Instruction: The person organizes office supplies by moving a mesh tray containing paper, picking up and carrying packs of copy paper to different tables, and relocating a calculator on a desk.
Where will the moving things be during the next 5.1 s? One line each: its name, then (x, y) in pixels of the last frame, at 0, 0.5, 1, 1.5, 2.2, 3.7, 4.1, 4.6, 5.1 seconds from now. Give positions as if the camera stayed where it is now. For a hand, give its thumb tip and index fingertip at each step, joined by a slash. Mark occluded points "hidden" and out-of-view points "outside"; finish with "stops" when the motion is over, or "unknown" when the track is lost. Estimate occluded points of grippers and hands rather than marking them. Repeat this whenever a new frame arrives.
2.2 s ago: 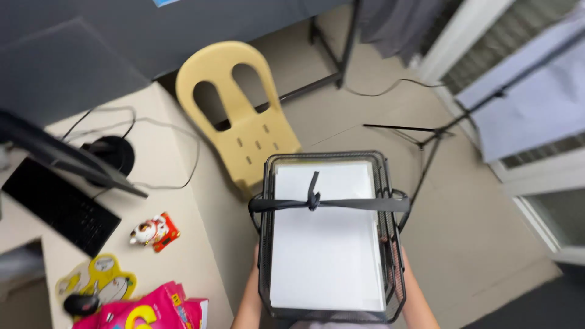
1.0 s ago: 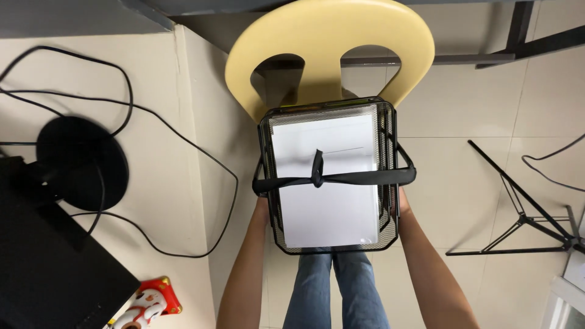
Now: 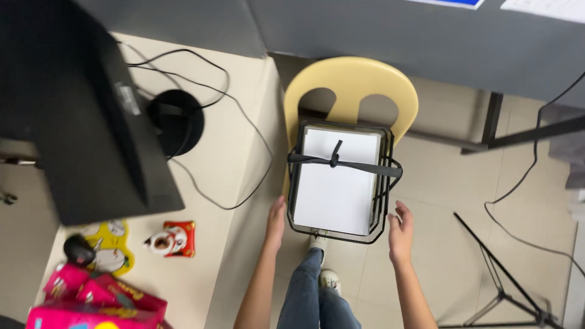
pink copy paper pack with blue logo: (91, 319) (91, 319) (91, 319) (91, 319) (91, 319) (246, 263) (234, 286) (214, 327) outside
left hand: (281, 203)/(282, 196) (240, 289)/(237, 272) outside outside outside (164, 289)/(155, 272) (130, 326)/(145, 315) outside outside
right hand: (391, 215)/(396, 203) (293, 292)/(282, 266) outside outside outside (272, 300)/(304, 288) (268, 316)/(285, 311) outside outside

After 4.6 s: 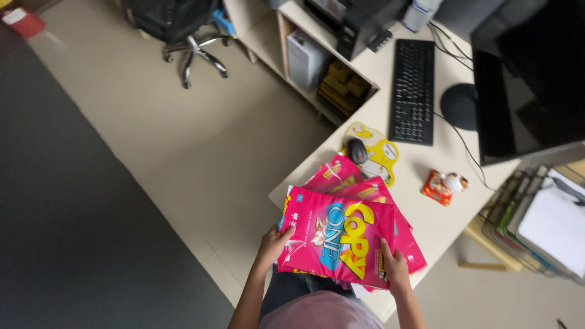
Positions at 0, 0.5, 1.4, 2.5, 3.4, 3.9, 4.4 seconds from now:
pink copy paper pack with blue logo: (338, 236) (253, 208) (90, 78) outside outside outside outside
left hand: (292, 228)/(287, 231) (216, 213)/(216, 215) (74, 112)/(86, 122) outside outside outside outside
right hand: (383, 241)/(382, 254) (312, 200)/(320, 210) (156, 68)/(178, 79) outside outside outside outside

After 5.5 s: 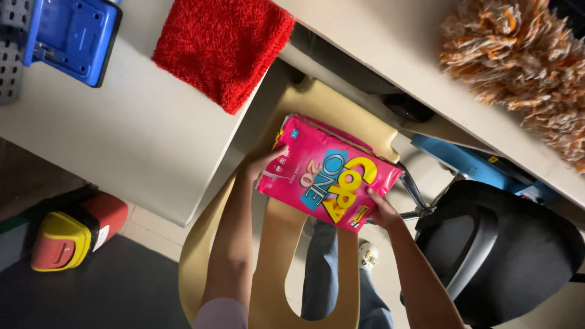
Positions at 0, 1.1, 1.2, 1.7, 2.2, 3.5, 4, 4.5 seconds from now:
pink copy paper pack with blue logo: (329, 175) (308, 177) (304, 180) (285, 160) stops
left hand: (287, 147)/(288, 141) (307, 205)/(289, 184) (322, 223)/(306, 201) outside outside outside outside outside
right hand: (369, 188)/(359, 182) (344, 214)/(375, 193) (350, 228)/(382, 203) outside outside outside outside outside

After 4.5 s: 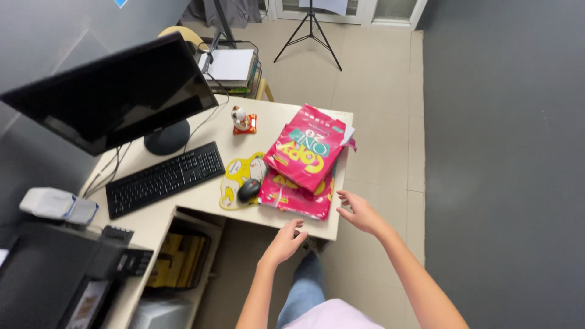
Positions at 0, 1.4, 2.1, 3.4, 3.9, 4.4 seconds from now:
opened pink copy paper pack marked SHORT: (306, 148) (309, 167) (315, 178) (272, 311) outside outside
left hand: (306, 233)/(301, 221) (283, 179)/(287, 181) (283, 172)/(283, 178) outside outside outside
right hand: (337, 209)/(338, 192) (332, 146)/(345, 149) (348, 163)/(344, 183) (295, 260)/(307, 268) outside outside

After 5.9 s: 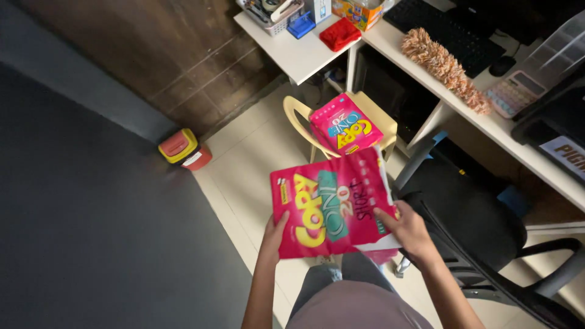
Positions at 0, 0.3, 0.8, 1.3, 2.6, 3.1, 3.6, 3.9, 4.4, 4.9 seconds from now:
opened pink copy paper pack marked SHORT: (333, 207) (348, 165) (361, 127) (355, 138) (346, 163) (349, 165) (351, 155) (355, 147) stops
left hand: (287, 212)/(288, 208) (309, 169)/(315, 167) (345, 120)/(333, 99) (338, 129)/(333, 120) (322, 141)/(323, 148) (329, 154)/(327, 161) (339, 150)/(333, 148) (351, 142)/(351, 135) (392, 182)/(406, 167) outside
right hand: (378, 210)/(387, 212) (375, 167)/(392, 161) (364, 116)/(379, 99) (362, 115)/(360, 99) (363, 146)/(369, 139) (356, 148)/(368, 135) (350, 144)/(365, 128) (355, 143)/(374, 128) (392, 180)/(424, 172) outside

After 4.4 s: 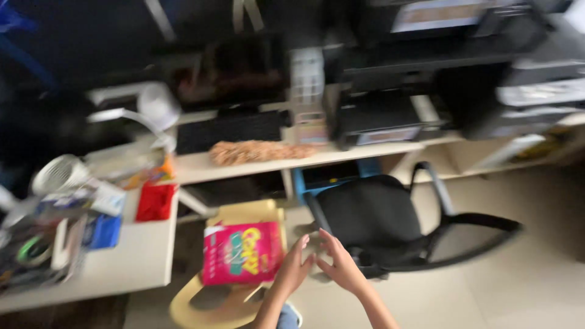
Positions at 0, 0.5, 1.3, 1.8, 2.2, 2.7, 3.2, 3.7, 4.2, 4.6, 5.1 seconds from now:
left hand: (313, 256)/(306, 235) (490, 311)/(492, 287) outside outside outside outside outside outside outside outside outside
right hand: (315, 261)/(321, 230) outside/(525, 308) outside outside outside outside outside outside outside outside outside

